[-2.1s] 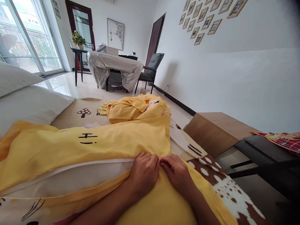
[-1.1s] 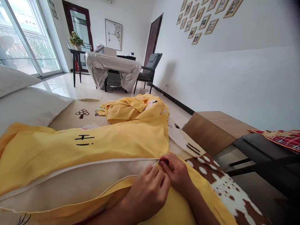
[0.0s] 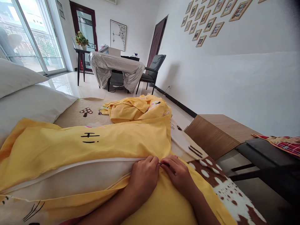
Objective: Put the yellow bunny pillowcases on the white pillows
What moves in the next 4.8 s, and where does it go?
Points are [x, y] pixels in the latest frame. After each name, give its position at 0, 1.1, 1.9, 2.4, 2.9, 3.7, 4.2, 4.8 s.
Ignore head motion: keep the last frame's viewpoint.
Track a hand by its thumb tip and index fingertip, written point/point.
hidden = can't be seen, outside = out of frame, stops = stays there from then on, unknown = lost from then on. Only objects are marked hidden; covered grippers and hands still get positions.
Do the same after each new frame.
pillow in yellow bunny pillowcase: [110, 175] [111, 174] [106, 177] [101, 189] [98, 190] [100, 195] [104, 197] [97, 191]
left hand: [156, 164]/[157, 169] [155, 166]/[157, 172] [144, 163]/[143, 168] [144, 163]/[145, 165] [129, 161]/[129, 168] [122, 159]/[121, 167] [107, 161]/[107, 172] [84, 164]/[79, 177]
right hand: [164, 163]/[161, 165] [163, 162]/[161, 164] [162, 162]/[160, 165] [153, 160]/[151, 168] [151, 162]/[151, 169] [137, 162]/[135, 167] [138, 162]/[137, 167] [136, 163]/[135, 169]

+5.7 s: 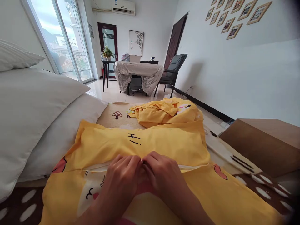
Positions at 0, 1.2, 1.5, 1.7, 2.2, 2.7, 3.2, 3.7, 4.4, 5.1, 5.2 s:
pillow in yellow bunny pillowcase: [143, 175] [147, 177] [149, 177] [150, 177] [150, 177] [150, 177] [150, 177] [150, 177] [147, 182] [148, 179] [149, 178]
left hand: [137, 163]/[138, 172] [106, 160]/[101, 173] [100, 162]/[94, 175] [94, 164]/[87, 176] [89, 165]/[82, 176] [74, 165]/[68, 174] [69, 165]/[66, 176] [74, 170]/[69, 175] [70, 171]/[63, 178] [72, 171]/[73, 174] [73, 171]/[75, 174]
right hand: [147, 164]/[144, 168] [124, 182]/[122, 187] [123, 175]/[116, 165] [122, 177]/[116, 166] [123, 177]/[117, 169] [121, 181]/[111, 175] [112, 198]/[107, 191] [109, 204]/[100, 195] [74, 203]/[69, 188] [78, 205]/[72, 196] [79, 205]/[75, 197]

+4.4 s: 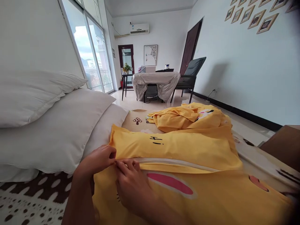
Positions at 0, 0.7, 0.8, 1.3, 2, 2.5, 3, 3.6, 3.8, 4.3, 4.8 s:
left hand: [113, 159]/[110, 162] [114, 159]/[114, 162] [114, 159]/[115, 162] [116, 161]/[114, 164] [114, 162]/[112, 164] [116, 162]/[112, 165] [118, 160]/[113, 163] [117, 163]/[115, 164] [117, 161]/[115, 164] [115, 160]/[114, 163] [118, 160]/[121, 162]
right hand: [118, 181]/[114, 170] [120, 184]/[115, 177] [120, 184]/[117, 178] [118, 189]/[115, 176] [118, 186]/[115, 175] [124, 175]/[120, 168] [124, 181]/[118, 164] [125, 181]/[120, 167] [125, 181]/[120, 168] [126, 180]/[120, 166] [129, 174]/[125, 168]

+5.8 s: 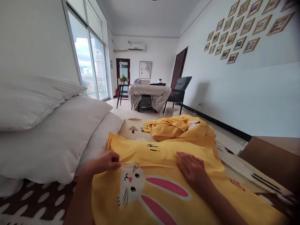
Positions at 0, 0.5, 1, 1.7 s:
pillow in yellow bunny pillowcase: [163, 180] [164, 181] [166, 182] [162, 173]
left hand: [121, 165]/[115, 168] [122, 166]/[118, 168] [126, 161]/[125, 164] [142, 146]/[142, 148]
right hand: [179, 163]/[176, 154] [235, 184]/[236, 181] unknown

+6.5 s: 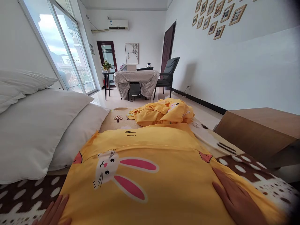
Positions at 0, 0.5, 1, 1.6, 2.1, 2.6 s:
right hand: [215, 184]/[213, 169] [215, 184]/[212, 169] [191, 190]/[194, 168] [151, 208]/[148, 176] [192, 191]/[192, 169] [196, 172]/[194, 155]

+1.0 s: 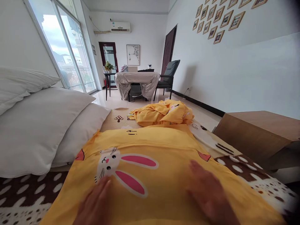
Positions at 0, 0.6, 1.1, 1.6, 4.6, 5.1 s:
left hand: [99, 209]/[108, 183] [137, 207]/[140, 178] [96, 204]/[99, 181] [102, 188]/[107, 165] unknown
right hand: [190, 187]/[193, 166] [151, 204]/[148, 174] [191, 189]/[191, 168] [195, 171]/[193, 154] unknown

